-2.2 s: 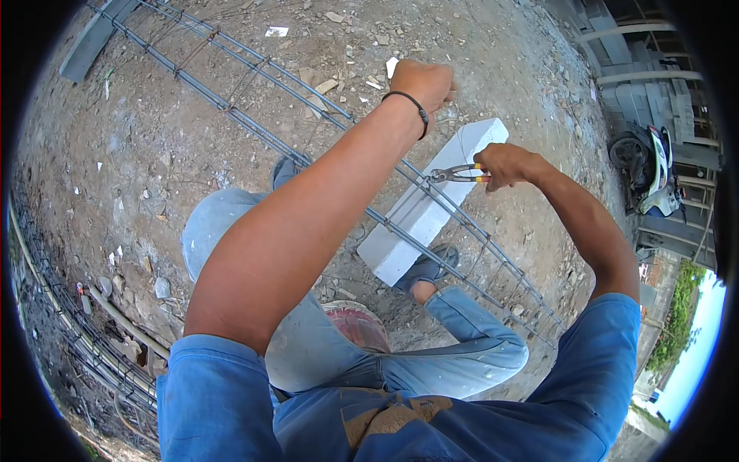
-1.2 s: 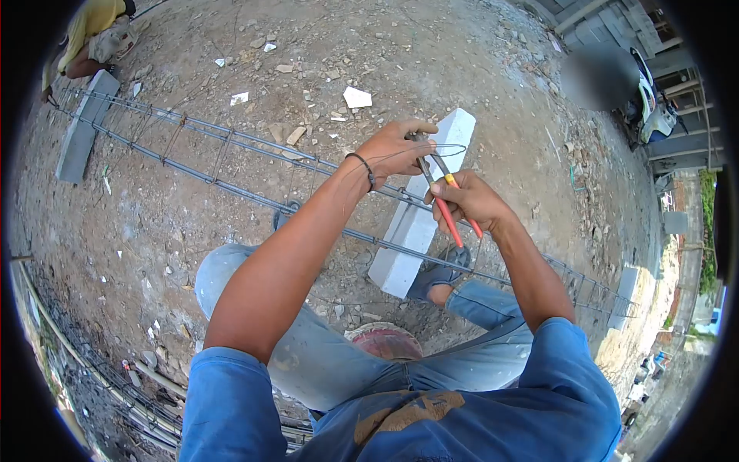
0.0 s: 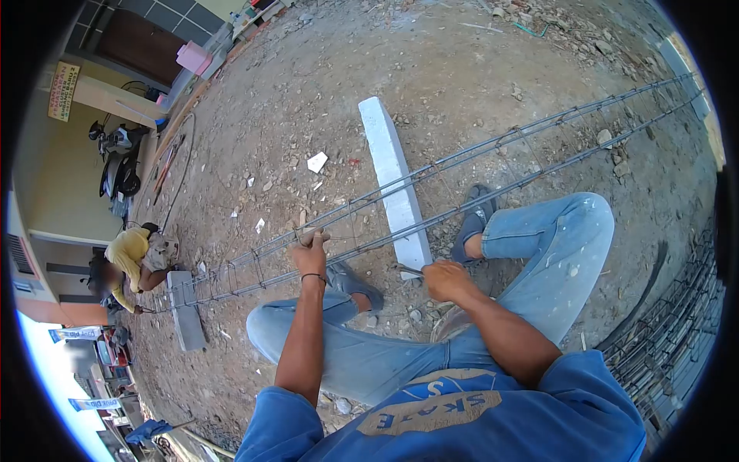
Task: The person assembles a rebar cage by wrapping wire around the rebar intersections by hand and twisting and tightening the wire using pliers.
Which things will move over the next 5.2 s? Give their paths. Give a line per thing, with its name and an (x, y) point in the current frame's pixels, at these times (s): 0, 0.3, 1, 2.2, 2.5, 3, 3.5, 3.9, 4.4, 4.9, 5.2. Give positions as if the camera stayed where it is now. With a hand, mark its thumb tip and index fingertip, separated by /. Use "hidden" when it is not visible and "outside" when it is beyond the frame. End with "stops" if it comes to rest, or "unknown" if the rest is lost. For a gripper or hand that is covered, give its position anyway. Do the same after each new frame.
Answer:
long steel rebar cage: (398, 209) (398, 213) (404, 206) (400, 209) (410, 199) (409, 204) (411, 206) (408, 207) (408, 205) (415, 203) (415, 203)
thin tie wire: (329, 236) (347, 238) hidden hidden hidden hidden hidden hidden hidden hidden hidden
left hand: (314, 231)/(318, 230) (347, 251)/(348, 250) (346, 250)/(348, 248) (310, 247)/(313, 244) (345, 263)/(344, 247) (358, 256)/(356, 247) (357, 256)/(357, 253) (362, 253)/(359, 253) stops
right hand: (435, 284)/(430, 278) (438, 279)/(435, 275) (442, 283)/(439, 281) (421, 262)/(407, 232) (485, 217)/(463, 173) (481, 221)/(478, 195) (480, 217)/(477, 196) (476, 213)/(475, 195) stops

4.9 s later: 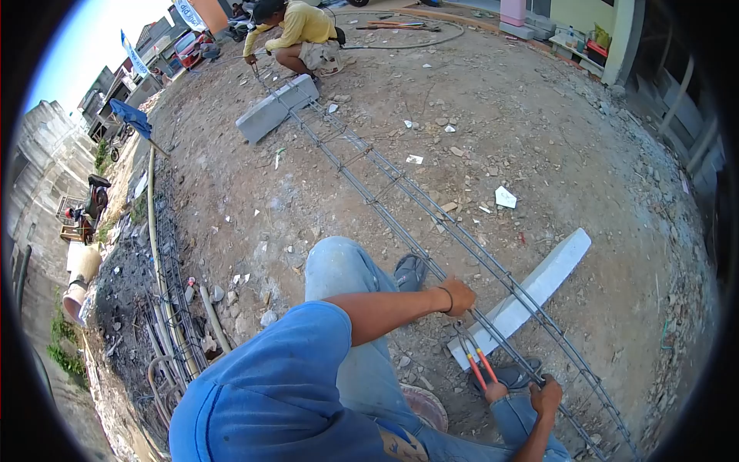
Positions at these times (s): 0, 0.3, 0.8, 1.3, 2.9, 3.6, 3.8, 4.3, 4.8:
long steel rebar cage: (508, 315) (508, 315) (507, 316) (507, 315) (496, 297) (501, 310) (503, 311) (513, 320) (516, 320)
left hand: (469, 310)/(463, 304) (469, 310)/(463, 304) (466, 309)/(465, 304) (468, 310)/(462, 303) (368, 103)/(374, 106) (294, 92)/(303, 88) (384, 196)/(404, 194) (451, 294)/(466, 285) (460, 284)/(454, 281)

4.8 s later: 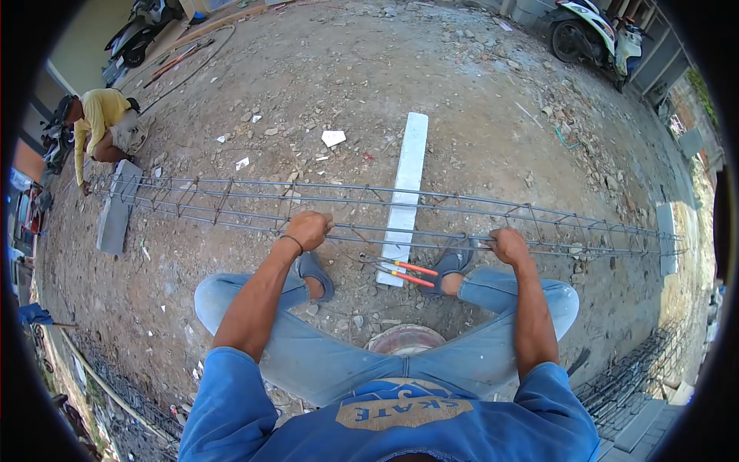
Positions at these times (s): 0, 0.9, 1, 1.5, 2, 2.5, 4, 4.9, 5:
long steel rebar cage: (401, 216) (401, 213) (402, 206) (404, 196) stops
thin tie wire: hidden hidden hidden (273, 112) (294, 120) (325, 204) (369, 231) (374, 206) (375, 205)
left hand: (329, 225)/(323, 228) (335, 170)/(329, 176) (337, 152)/(337, 155) (255, 115)/(264, 114) (284, 119)/(290, 126) (320, 184)/(328, 191) (365, 213)/(369, 217) (373, 218)/(373, 208) (373, 219)/(373, 208)
right hand: (488, 244)/(495, 243) (483, 200)/(494, 205) (482, 194)/(490, 194) (483, 157)/(495, 162) (451, 212)/(461, 205) (449, 214)/(457, 201) (374, 235)/(366, 232) (376, 187)/(374, 183) (379, 193)/(377, 190)

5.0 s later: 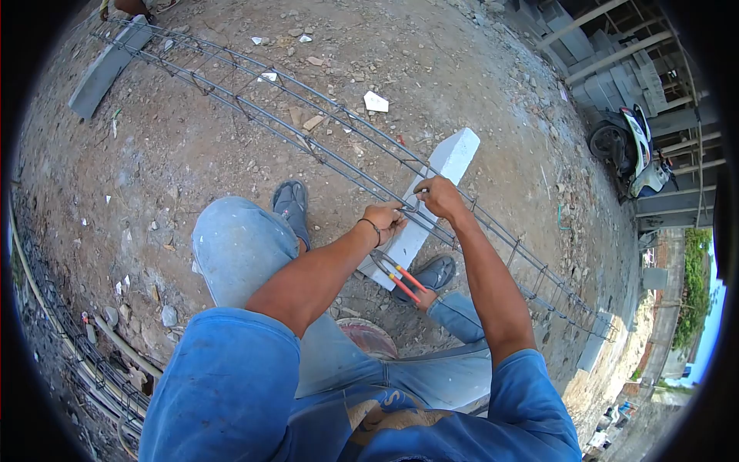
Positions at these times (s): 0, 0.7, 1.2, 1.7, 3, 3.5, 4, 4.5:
left hand: (401, 216)/(401, 204) (398, 212)/(400, 202) (408, 216)/(413, 210) (413, 212)/(415, 206) (423, 208)/(418, 198) (422, 214)/(415, 205) stops
right hand: (421, 195)/(418, 191) (414, 188)/(413, 183) (422, 195)/(423, 194) (430, 216)/(426, 215) (423, 218)/(424, 219) (427, 221)/(432, 231) (434, 210)/(429, 205) (430, 211)/(432, 212)

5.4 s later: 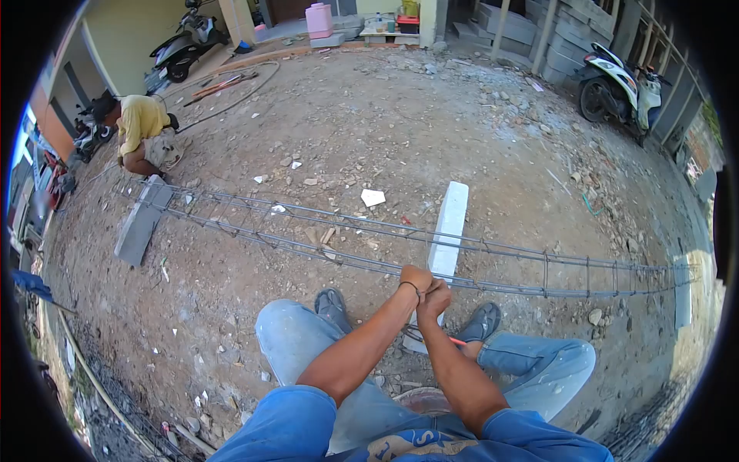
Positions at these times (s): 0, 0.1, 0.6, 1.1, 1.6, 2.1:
thin tie wire: (430, 291) (429, 288) (426, 275) (423, 260) (429, 291) (429, 291)
left hand: (426, 274)/(428, 277) (430, 274)/(427, 279) (442, 290)/(438, 288) (395, 249)/(391, 239) (365, 230)/(369, 221) (392, 263)/(391, 261)
right hand: (425, 281)/(426, 287) (429, 280)/(425, 282) (435, 277)/(430, 271) (431, 274)/(433, 270) (480, 273)/(479, 278) (475, 275)/(479, 280)

